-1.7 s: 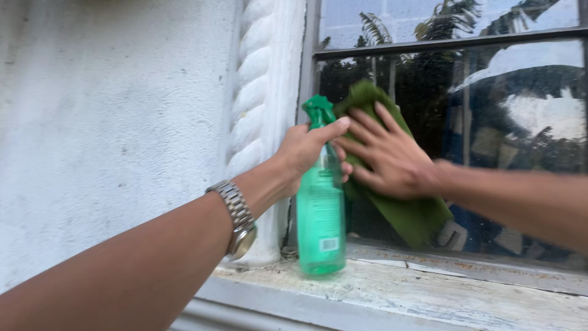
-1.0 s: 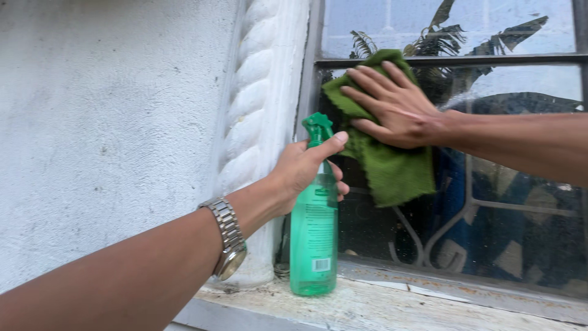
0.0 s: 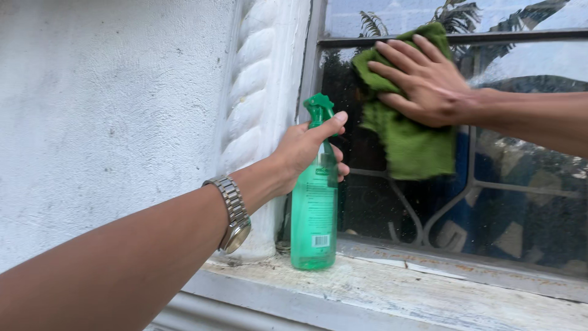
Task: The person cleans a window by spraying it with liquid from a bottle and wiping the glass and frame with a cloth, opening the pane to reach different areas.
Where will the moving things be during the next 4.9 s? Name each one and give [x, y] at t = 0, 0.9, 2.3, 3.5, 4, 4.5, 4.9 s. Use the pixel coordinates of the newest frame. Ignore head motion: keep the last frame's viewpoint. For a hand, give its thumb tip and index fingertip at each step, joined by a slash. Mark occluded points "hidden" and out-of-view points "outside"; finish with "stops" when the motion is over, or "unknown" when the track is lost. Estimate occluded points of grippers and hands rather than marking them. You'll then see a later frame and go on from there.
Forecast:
green spray bottle: [315, 193] [314, 192] [313, 191] [314, 190] [316, 192] [309, 162] [310, 158]
green cloth: [409, 103] [455, 119] [537, 211] [450, 101] [405, 207] [354, 131] [365, 209]
left hand: [343, 117]/[340, 135] [344, 116]/[339, 134] [346, 117]/[339, 134] [348, 118]/[339, 135] [346, 118]/[338, 134] [346, 90]/[336, 102] [348, 84]/[335, 99]
right hand: [386, 98]/[374, 60] [435, 118]/[415, 80] [508, 217]/[487, 165] [428, 103]/[406, 75] [381, 214]/[344, 192] [326, 125]/[320, 86] [352, 224]/[322, 202]

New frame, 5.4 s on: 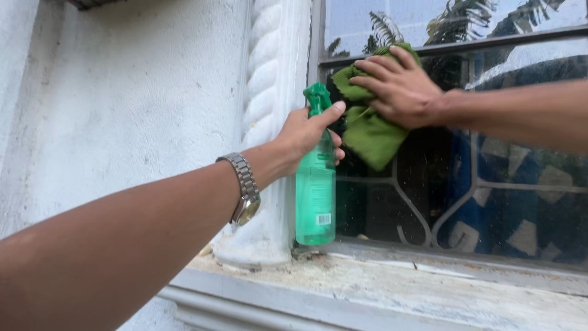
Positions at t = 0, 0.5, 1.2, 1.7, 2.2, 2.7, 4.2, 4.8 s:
green spray bottle: [315, 177] [315, 177] [319, 201] [318, 199] [320, 203] [319, 201] [550, 157] outside
green cloth: [377, 106] [453, 202] [409, 125] [455, 174] [459, 197] [548, 170] outside outside
gray-framed glass window pane: [455, 131] [455, 131] [455, 131] [455, 131] [455, 131] [455, 131] [444, 109] [491, 102]
left hand: [341, 105]/[333, 117] [342, 108]/[333, 118] [344, 136]/[336, 146] [344, 136]/[333, 146] [346, 141]/[335, 151] [345, 147]/[339, 150] outside/[572, 109] outside
right hand: [367, 106]/[352, 73] [446, 202]/[404, 180] [392, 128]/[377, 96] [460, 185]/[415, 160] [460, 207]/[422, 178] [566, 163]/[526, 135] outside outside

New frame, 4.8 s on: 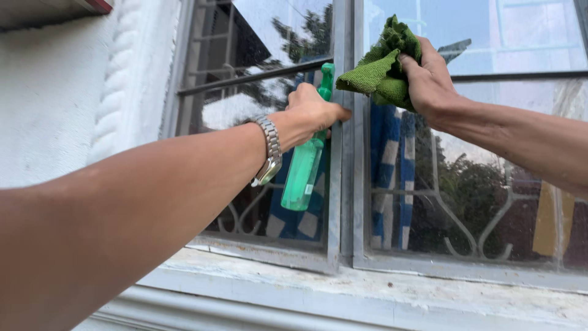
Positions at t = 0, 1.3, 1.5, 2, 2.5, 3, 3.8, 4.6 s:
green spray bottle: [307, 152] outside outside outside outside outside outside outside
green cloth: [386, 67] outside [165, 5] [163, 30] [221, 51] [138, 43] [149, 58] outside
gray-framed glass window pane: [259, 129] [50, 78] [59, 88] [76, 94] [77, 90] [101, 102] [104, 96] [98, 112]
left hand: [350, 113]/[326, 119] outside outside outside outside outside outside outside
right hand: [405, 59]/[405, 43] outside outside [184, 23]/[170, 23] [198, 42]/[181, 44] [136, 29]/[144, 11] [148, 49]/[153, 31] outside

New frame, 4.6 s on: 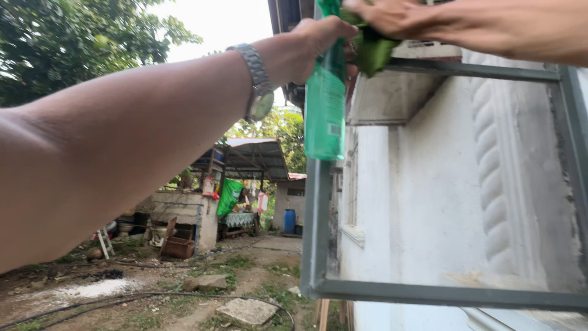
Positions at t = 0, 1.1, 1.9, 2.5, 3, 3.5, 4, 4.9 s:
green spray bottle: [326, 87] [324, 101] [321, 105] [323, 105] [320, 107] [324, 119] [323, 133] [314, 174]
green cloth: [372, 37] [473, 64] [475, 59] [381, 67] [455, 60] [456, 130] [436, 127] [379, 153]
left hand: [353, 31]/[341, 44] [346, 49]/[340, 60] [341, 53]/[333, 66] [342, 51]/[334, 65] [340, 51]/[332, 66] [347, 59]/[337, 80] [344, 61]/[338, 88] [335, 95]/[331, 123]
right hand: [431, 36]/[412, 30] [457, 55]/[452, 29] [453, 51]/[445, 23] [371, 59]/[357, 35] [434, 48]/[435, 23] [444, 139]/[423, 106] [406, 129]/[401, 90] [365, 160]/[348, 123]

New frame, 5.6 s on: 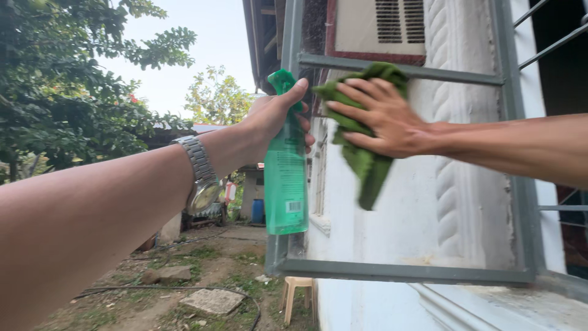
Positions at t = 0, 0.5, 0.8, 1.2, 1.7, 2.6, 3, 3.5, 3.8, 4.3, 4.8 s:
green spray bottle: [286, 162] [287, 171] [282, 172] [282, 181] [286, 178] [289, 181] stops
green cloth: [367, 129] [448, 207] [381, 136] [407, 205] [353, 143] [343, 144] [457, 214] [367, 201] [475, 182] [431, 231] [392, 130]
gray-framed glass window pane: [402, 138] [403, 144] [403, 146] [402, 146] [405, 144] [416, 133] [413, 133] [412, 139] [417, 137] [416, 139] [414, 140]
left hand: [304, 82]/[301, 111] [307, 90]/[304, 120] [303, 92]/[302, 123] [304, 100]/[302, 130] [305, 96]/[305, 126] [303, 97]/[304, 126] stops
right hand: [351, 142]/[336, 105] [431, 213]/[404, 182] [367, 145]/[350, 111] [399, 220]/[369, 192] [338, 151]/[325, 114] [326, 149]/[313, 111] [440, 223]/[409, 192] [360, 211]/[336, 179] [449, 191]/[431, 152] [417, 245]/[385, 215] [377, 138]/[363, 103]

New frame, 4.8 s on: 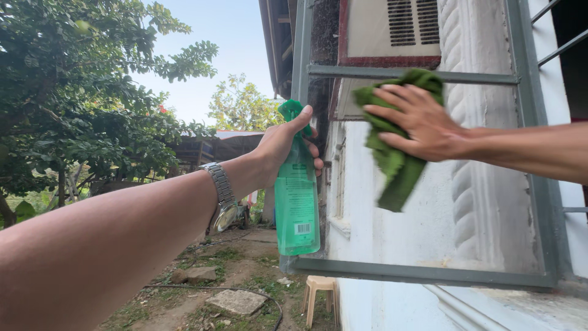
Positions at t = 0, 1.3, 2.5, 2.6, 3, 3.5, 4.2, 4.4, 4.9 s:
green spray bottle: [297, 186] [293, 187] [289, 182] [292, 182] [300, 186] [305, 188] [309, 190] [306, 187] [304, 190]
green cloth: [401, 133] [345, 129] [367, 189] [375, 133] [410, 228] [423, 242] [429, 219] [402, 122] [450, 139]
right hand: [386, 142]/[371, 108] [332, 136]/[318, 103] [359, 200]/[331, 172] [359, 152]/[341, 117] [400, 237]/[366, 216] [422, 260]/[383, 241] [416, 226]/[384, 204] [390, 139]/[372, 106] [436, 154]/[417, 122]

